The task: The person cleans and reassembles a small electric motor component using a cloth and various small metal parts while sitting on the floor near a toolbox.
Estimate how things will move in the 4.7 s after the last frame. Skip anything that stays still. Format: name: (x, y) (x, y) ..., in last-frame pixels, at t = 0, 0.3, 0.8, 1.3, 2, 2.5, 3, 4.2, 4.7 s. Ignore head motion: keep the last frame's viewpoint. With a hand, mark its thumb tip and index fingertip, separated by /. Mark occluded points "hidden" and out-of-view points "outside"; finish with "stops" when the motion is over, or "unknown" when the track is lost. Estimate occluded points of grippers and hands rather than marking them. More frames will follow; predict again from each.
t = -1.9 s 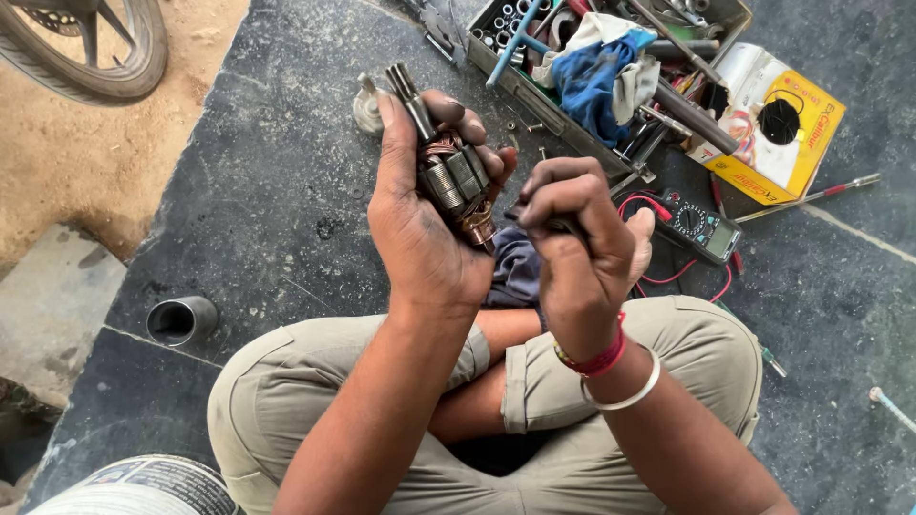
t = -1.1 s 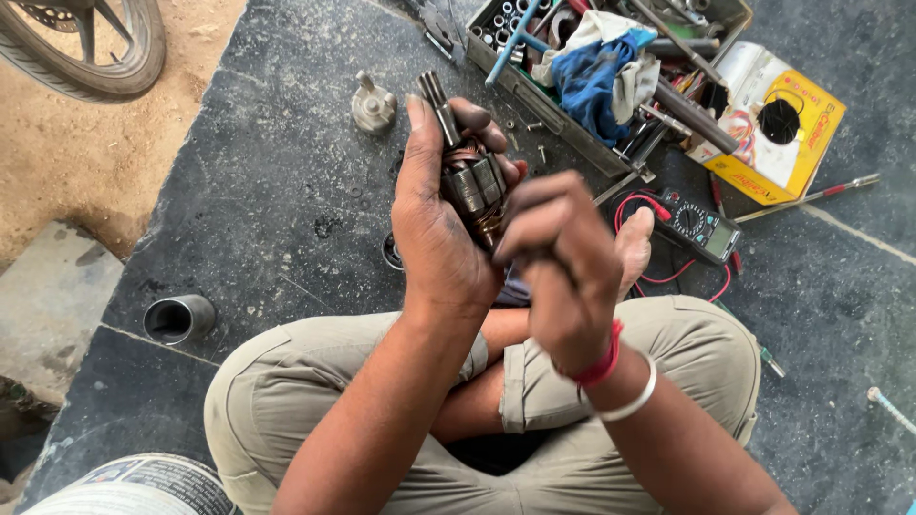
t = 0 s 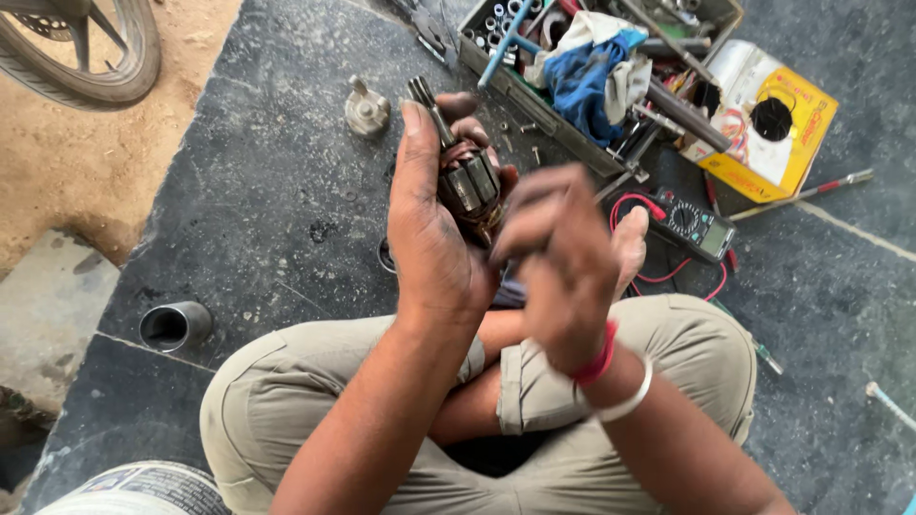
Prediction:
copper-wound motor armature: (467, 179) (465, 182) (457, 185) (461, 182) (458, 175) (462, 181) (445, 186) (465, 191) (462, 189)
small dark piece of sandpaper: (524, 237) (529, 220) hidden hidden (529, 242) (524, 218) hidden (511, 232) (528, 236)
left hand: (396, 117)/(454, 105) (396, 119)/(450, 108) (386, 121)/(444, 113) (388, 120)/(440, 109) (387, 115)/(443, 106) (392, 114)/(444, 111) (370, 117)/(433, 108) (399, 115)/(461, 109) (391, 119)/(447, 105)

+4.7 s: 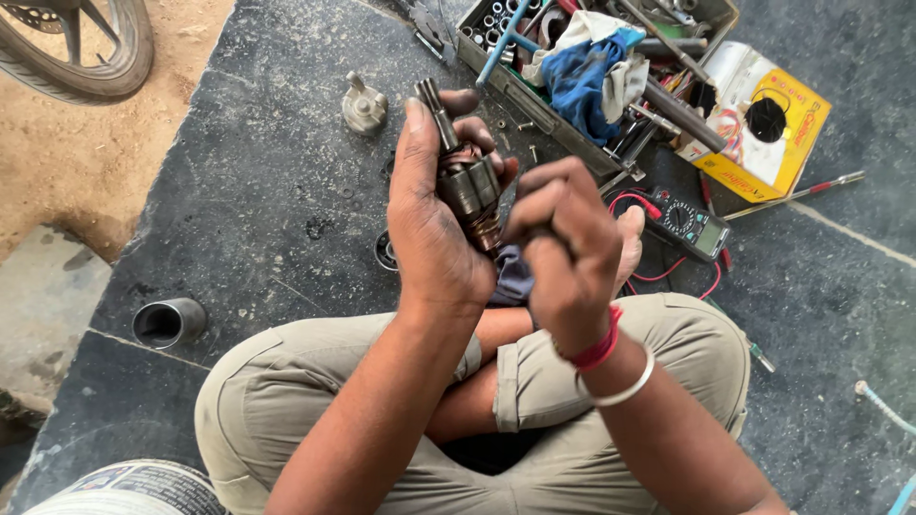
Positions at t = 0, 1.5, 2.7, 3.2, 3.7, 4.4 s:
small dark piece of sandpaper: (532, 233) hidden hidden (515, 294) (519, 267) (525, 229)
left hand: (399, 113)/(454, 100) (395, 113)/(447, 111) (395, 116)/(450, 119) (393, 120)/(448, 118) (383, 118)/(446, 115) (390, 118)/(456, 119)
right hand: (538, 244)/(520, 238) (531, 245)/(509, 239) (528, 265)/(511, 257) (539, 244)/(517, 235) (529, 267)/(511, 263) (543, 254)/(525, 246)

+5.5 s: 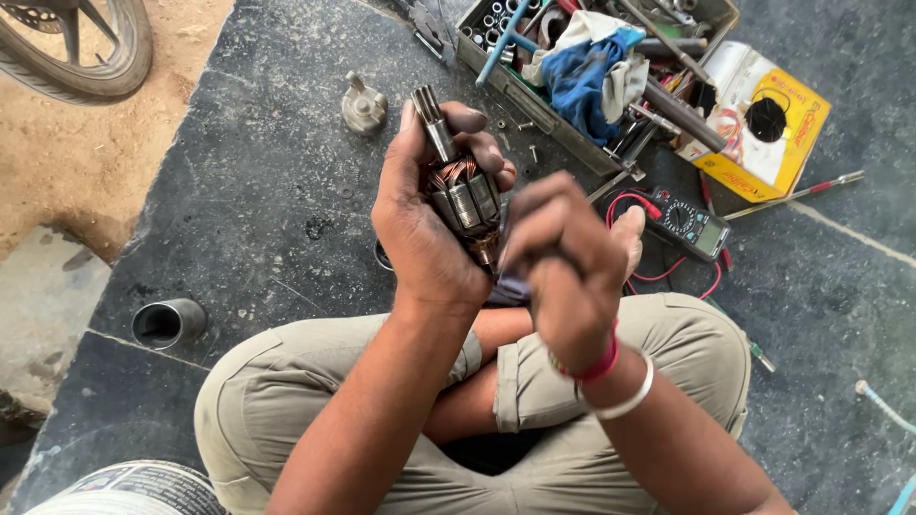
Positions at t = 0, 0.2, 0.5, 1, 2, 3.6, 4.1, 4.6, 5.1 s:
left hand: (396, 118)/(463, 125) (392, 118)/(454, 121) (387, 119)/(449, 120) (394, 116)/(462, 119) (389, 118)/(454, 127) (381, 132)/(417, 115) (188, 211)/(219, 186) outside (175, 239)/(214, 218)
right hand: (539, 276)/(516, 270) (533, 275)/(510, 270) (531, 267)/(513, 265) (539, 261)/(516, 259) (528, 264)/(510, 263) (488, 290)/(506, 261) unknown

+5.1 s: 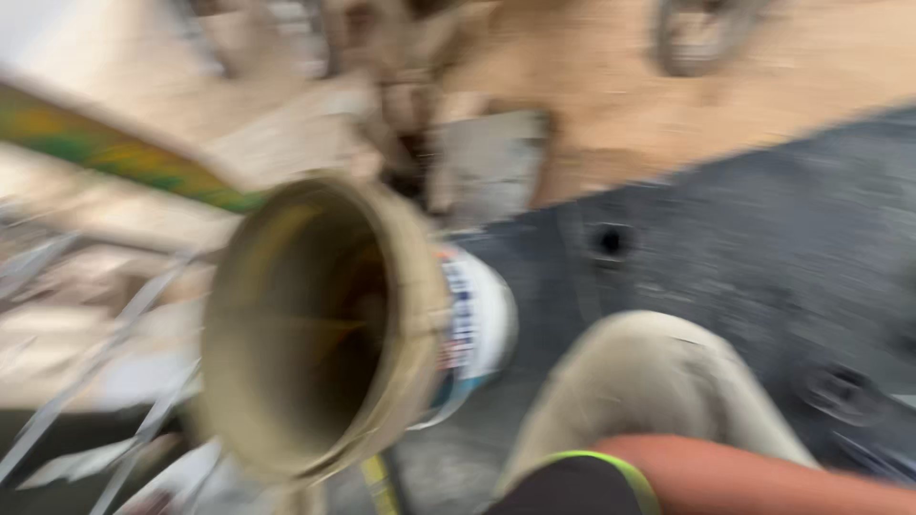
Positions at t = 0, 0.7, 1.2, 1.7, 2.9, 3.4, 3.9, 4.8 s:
copper-wound motor armature: hidden outside outside outside outside (915, 300) (908, 299) outside
left hand: (666, 183)/(710, 190) outside outside outside outside outside outside outside

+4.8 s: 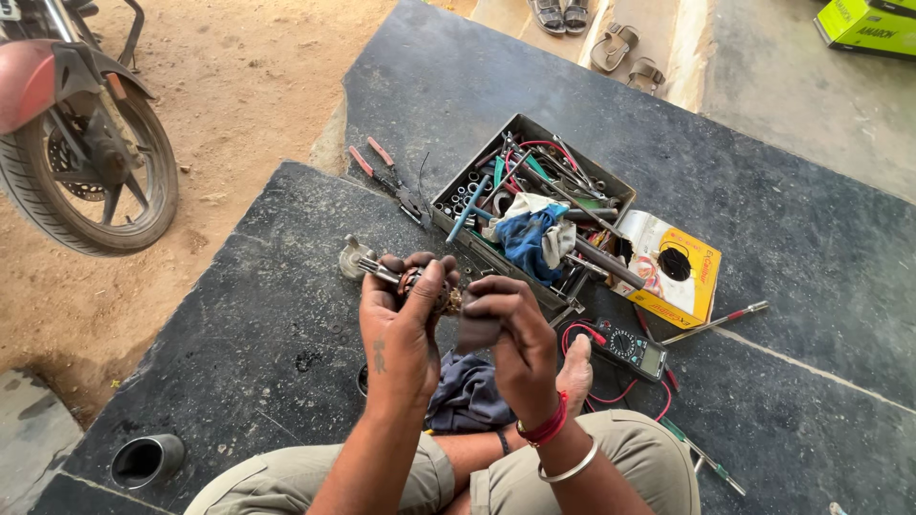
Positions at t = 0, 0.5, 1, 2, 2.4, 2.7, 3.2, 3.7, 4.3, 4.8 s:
copper-wound motor armature: (421, 288) (409, 296) (412, 294) (445, 309) (456, 320) (454, 318) (450, 316) (468, 330) (453, 353) (453, 359)
small dark piece of sandpaper: (478, 326) (484, 306) (476, 296) (483, 307) (496, 336) (491, 328) (483, 342) (516, 342) (506, 361) (491, 373)
left hand: (429, 270)/(404, 262) (415, 275)/(389, 263) (409, 264)/(387, 257) (397, 256)/(414, 288) (402, 282)/(424, 324) (378, 273)/(425, 307) (389, 271)/(419, 312) (395, 278)/(444, 331) (369, 281)/(419, 349) (351, 281)/(409, 344)
right hand: (489, 322)/(475, 303) (500, 302)/(490, 284) (471, 317)/(469, 288) (488, 310)/(488, 300) (505, 310)/(497, 305) (500, 315)/(499, 307) (494, 319)/(493, 312) (500, 317)/(490, 319) (506, 331)/(484, 334) (494, 355)/(499, 335)

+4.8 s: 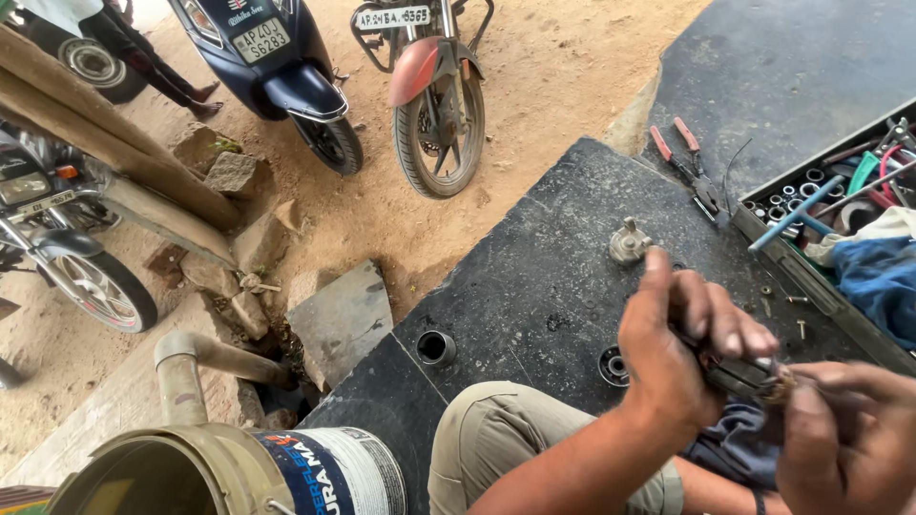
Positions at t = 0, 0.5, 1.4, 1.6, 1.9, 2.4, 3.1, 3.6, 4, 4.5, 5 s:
copper-wound motor armature: (740, 375) (753, 382) (730, 365) (714, 354) (719, 357) (716, 375) (713, 373) (712, 385) (724, 409) (725, 367) (721, 383)
small dark piece of sandpaper: (780, 415) (780, 428) (765, 418) (800, 401) (794, 403) (767, 409) (764, 408) (741, 427) (738, 441) (763, 414) (752, 413)
left hand: (642, 257)/(688, 339) (668, 277)/(714, 355) (650, 254)/(686, 322) (650, 262)/(679, 319) (652, 263)/(684, 328) (640, 271)/(679, 344) (636, 265)/(672, 343) (637, 282)/(672, 363) (662, 312)/(691, 388) (662, 291)/(692, 352) (680, 295)/(698, 361)
right hand: (792, 396)/(809, 376) (800, 375)/(776, 368) (792, 379)/(778, 367) (777, 388)/(788, 378) (785, 384)/(784, 371) (783, 392)/(779, 380) (785, 391)/(774, 382) (773, 380)/(744, 369) (792, 378)/(766, 364) (809, 376)/(786, 368) (812, 367)/(783, 364)

